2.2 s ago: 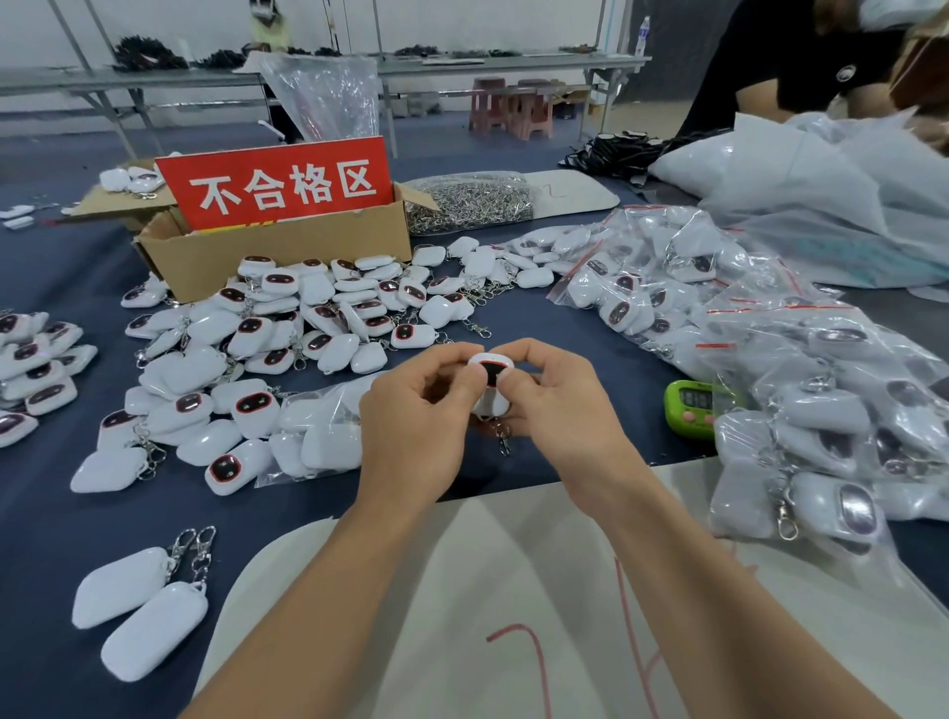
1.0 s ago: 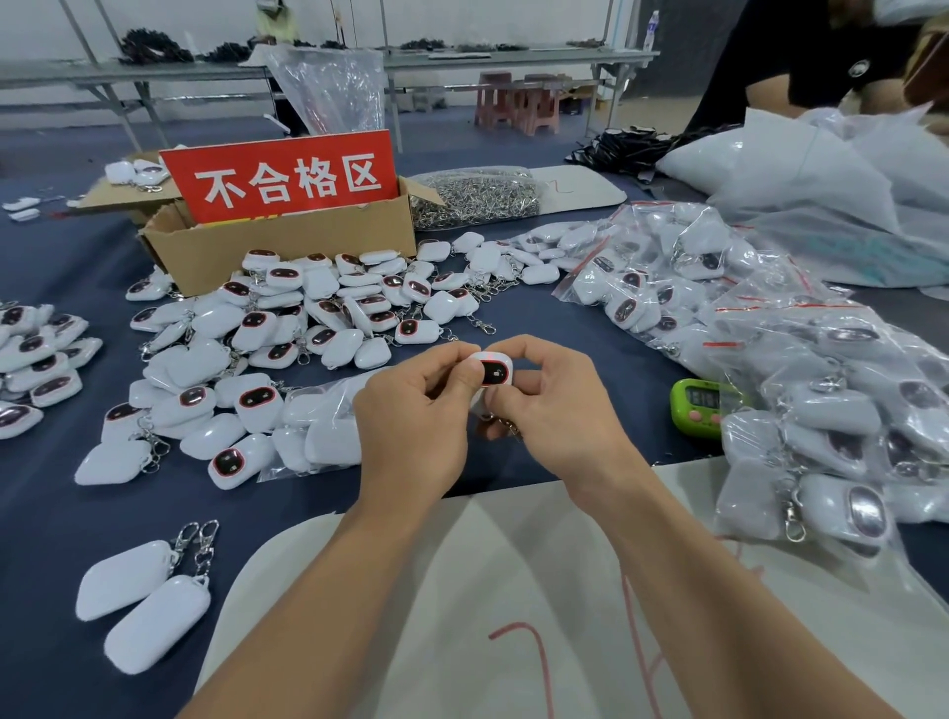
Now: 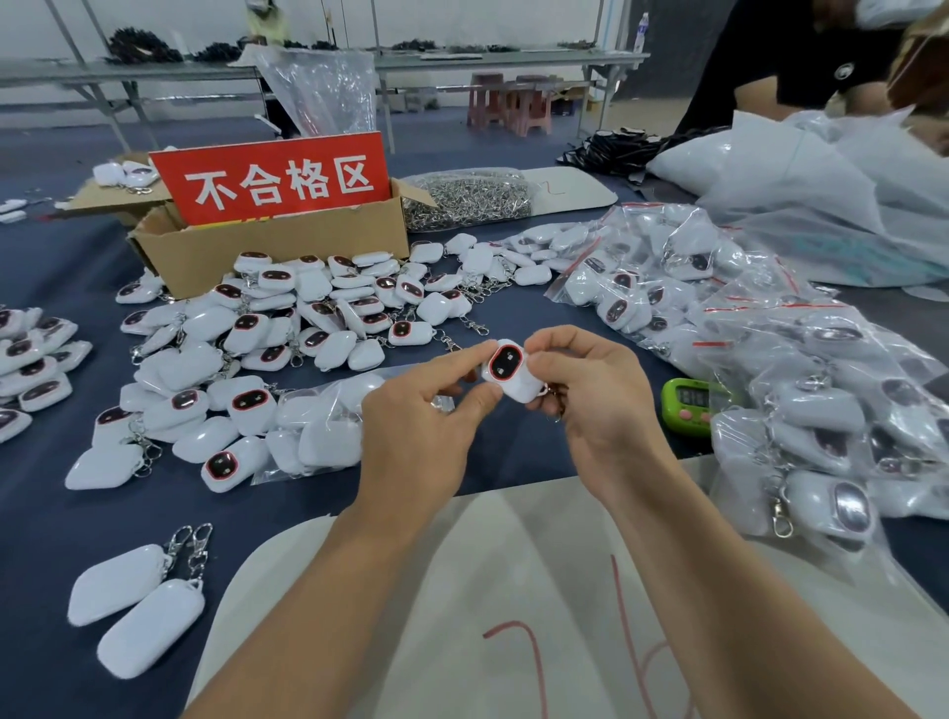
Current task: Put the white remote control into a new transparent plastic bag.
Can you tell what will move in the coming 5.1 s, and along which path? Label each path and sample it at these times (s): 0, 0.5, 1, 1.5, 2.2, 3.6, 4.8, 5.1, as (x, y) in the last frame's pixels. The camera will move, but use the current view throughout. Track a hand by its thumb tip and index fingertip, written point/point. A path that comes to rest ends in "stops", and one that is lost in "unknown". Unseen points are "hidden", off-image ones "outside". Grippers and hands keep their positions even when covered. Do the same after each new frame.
white keychain remote control: (513, 371) (512, 367) (496, 367) (494, 366) (490, 366) (499, 384) (507, 359) (509, 362)
clear zip bag of white remotes: (329, 427) (329, 427) (329, 427) (329, 427) (329, 427) (329, 427) (343, 426) (348, 423)
left hand: (494, 382)/(496, 337) (495, 380)/(508, 337) (474, 360)/(484, 396) (480, 359)/(489, 365) (469, 377)/(479, 323) (482, 398)/(494, 348) (442, 386)/(419, 339) (435, 382)/(437, 363)
right hand: (526, 368)/(524, 355) (539, 353)/(506, 352) (504, 356)/(491, 381) (517, 343)/(506, 412) (511, 358)/(499, 400) (512, 405)/(498, 379) (501, 375)/(496, 358) (504, 373)/(497, 366)

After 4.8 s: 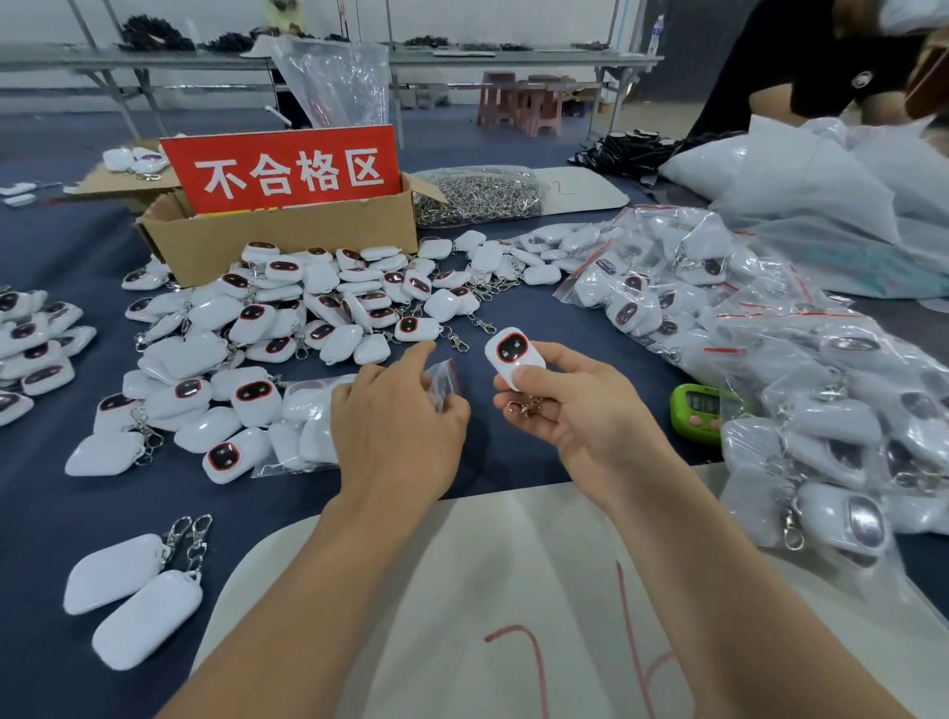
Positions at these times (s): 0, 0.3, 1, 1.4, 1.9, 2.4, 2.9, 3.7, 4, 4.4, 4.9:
white keychain remote control: (516, 359) (518, 362) hidden hidden (452, 400) (479, 408) (480, 400) (472, 402) (473, 405) (468, 398) (475, 392)
clear zip bag of white remotes: (348, 421) (354, 419) (399, 414) (451, 418) (451, 420) (466, 407) (476, 410) (454, 417) (453, 420) (458, 401) (438, 412)
left hand: (449, 384)/(428, 336) (442, 380)/(445, 361) (472, 348)/(489, 297) (442, 332)/(448, 314) (422, 415)/(399, 336) (425, 431)/(438, 348) (416, 446)/(434, 356) (414, 428)/(410, 338) (421, 396)/(400, 334) (448, 419)/(397, 327) (420, 420)/(420, 342)
right hand: (510, 375)/(505, 357) (513, 373)/(506, 366) (470, 408)/(453, 389) (539, 383)/(523, 373) (514, 411)/(492, 365) (528, 384)/(518, 361) (529, 390)/(524, 387) (529, 393)/(527, 385) (528, 395)/(527, 387) (536, 371)/(535, 359) (457, 426)/(487, 333)

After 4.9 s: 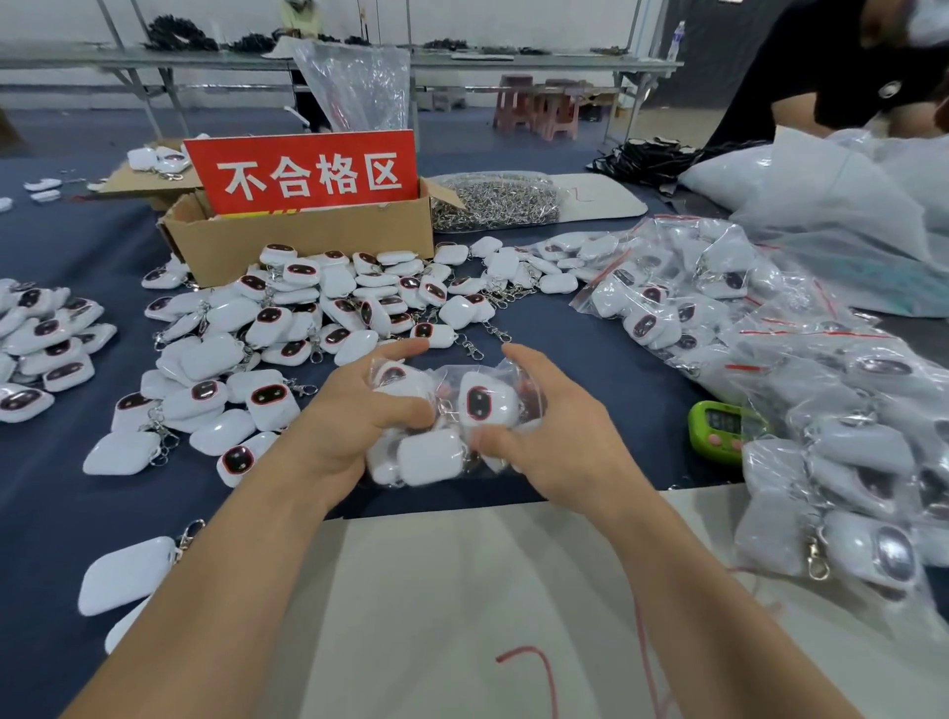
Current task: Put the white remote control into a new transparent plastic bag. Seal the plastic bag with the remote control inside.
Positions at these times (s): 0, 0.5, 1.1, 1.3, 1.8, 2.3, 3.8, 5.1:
white keychain remote control: (489, 403) (496, 391) (514, 383) (511, 375) (516, 394) (515, 396) hidden hidden
clear zip bag of white remotes: (452, 422) (464, 423) (479, 418) (489, 413) (490, 432) (482, 432) (422, 404) (433, 397)
left hand: (434, 430)/(436, 350) (460, 430)/(472, 393) (469, 463)/(487, 386) (479, 462)/(497, 384) (437, 414)/(483, 400) (430, 413)/(476, 397) (450, 418)/(435, 353) (386, 295)/(398, 268)
right hand: (470, 437)/(503, 343) (513, 404)/(528, 349) (517, 395)/(536, 343) (544, 374)/(526, 354) (572, 422)/(525, 381) (577, 437)/(527, 383) (490, 404)/(510, 420) (509, 297)/(494, 342)

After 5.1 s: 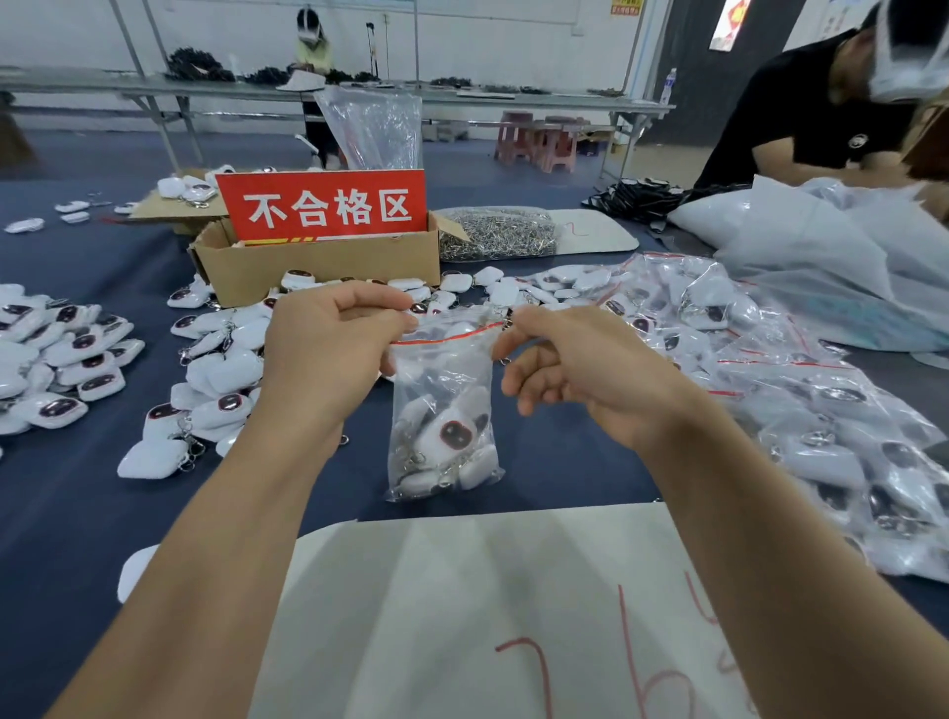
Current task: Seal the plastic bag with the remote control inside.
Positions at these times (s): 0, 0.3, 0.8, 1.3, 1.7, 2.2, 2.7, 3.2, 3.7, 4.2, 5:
clear zip bag of white remotes: (443, 412) (446, 411) (459, 402) (473, 410) stops
left hand: (405, 321)/(416, 299) (407, 325)/(419, 312) (416, 352)/(425, 333) (422, 348)/(428, 349) (426, 352)/(428, 355) (423, 361)/(412, 357) (458, 358)/(460, 354) (474, 365)/(472, 363) (495, 374)/(495, 368) (498, 373)/(489, 361) (434, 327)/(454, 341)
right hand: (511, 325)/(497, 364) (493, 359)/(495, 347) (515, 351)/(515, 363) (528, 361)/(528, 360) (526, 371)/(522, 364) (519, 373)/(533, 389) (508, 369)/(507, 369) (509, 377)/(515, 389) (501, 371)/(509, 381) (508, 371)/(514, 373) (533, 373)/(530, 385)

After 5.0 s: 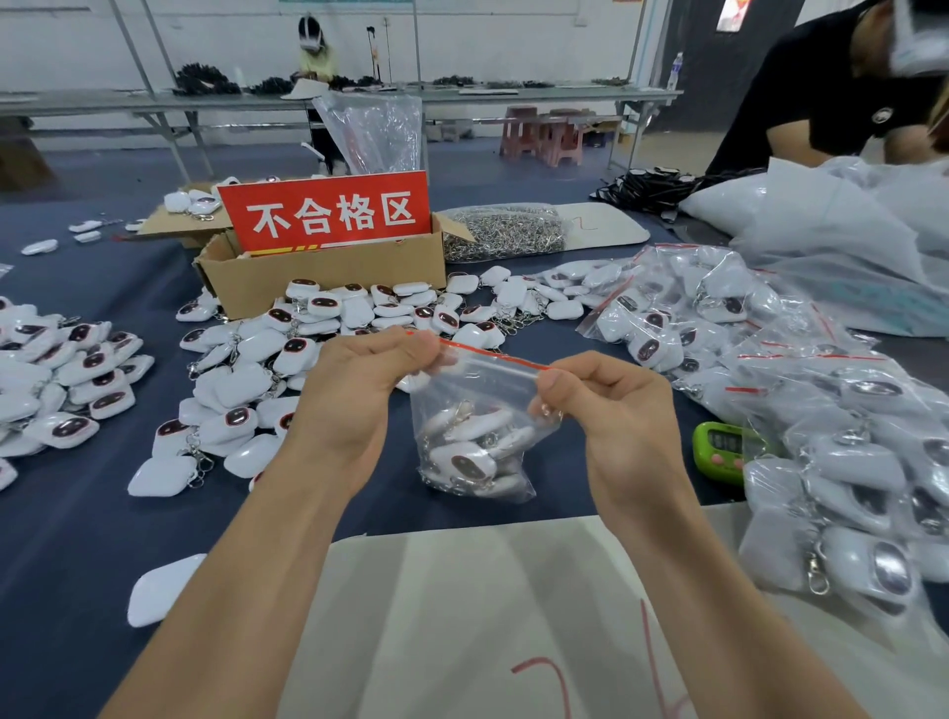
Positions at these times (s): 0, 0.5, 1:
clear zip bag of white remotes: (479, 421) (486, 419) (579, 419)
left hand: (436, 335)/(457, 348) (438, 327)/(459, 338) (521, 311)/(533, 306)
right hand: (541, 379)/(538, 391) (551, 368)/(560, 393) (655, 381)/(660, 402)

